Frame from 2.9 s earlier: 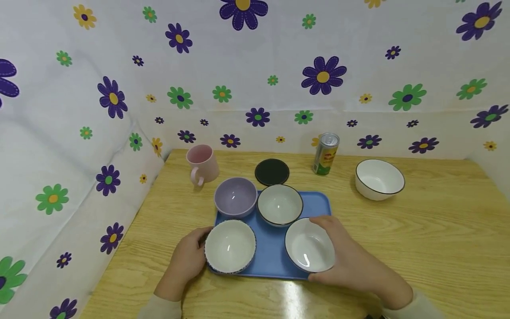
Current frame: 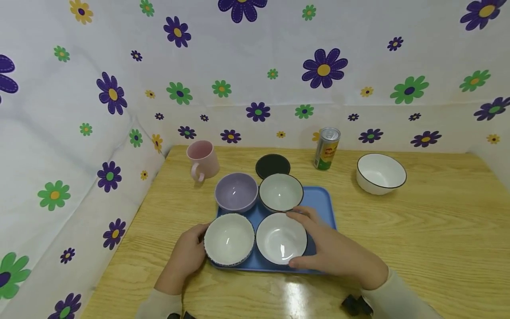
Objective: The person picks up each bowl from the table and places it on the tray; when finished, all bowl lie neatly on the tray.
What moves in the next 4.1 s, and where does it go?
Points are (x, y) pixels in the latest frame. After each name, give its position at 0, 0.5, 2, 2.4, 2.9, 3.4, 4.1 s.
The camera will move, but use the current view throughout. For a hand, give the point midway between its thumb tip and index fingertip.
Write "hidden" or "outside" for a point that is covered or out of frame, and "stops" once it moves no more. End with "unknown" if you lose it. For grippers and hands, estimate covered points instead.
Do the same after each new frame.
white bowl with dark rim: (381, 174) (381, 174) (377, 173) (375, 173) (374, 174) (371, 182) (354, 197)
right hand: (287, 234) (336, 210) (375, 172) (375, 170) (375, 171) (371, 177) (352, 195)

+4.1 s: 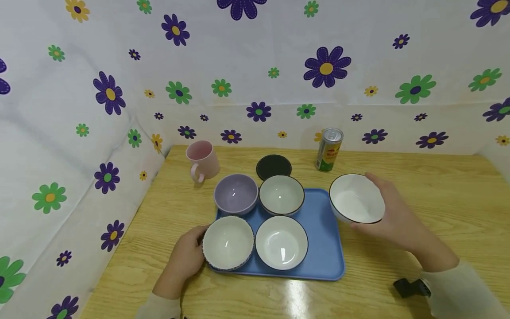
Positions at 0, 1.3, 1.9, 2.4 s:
white bowl with dark rim: (357, 200) (326, 220) (324, 217) (322, 216)
right hand: (355, 198) (326, 218) (323, 215) (321, 212)

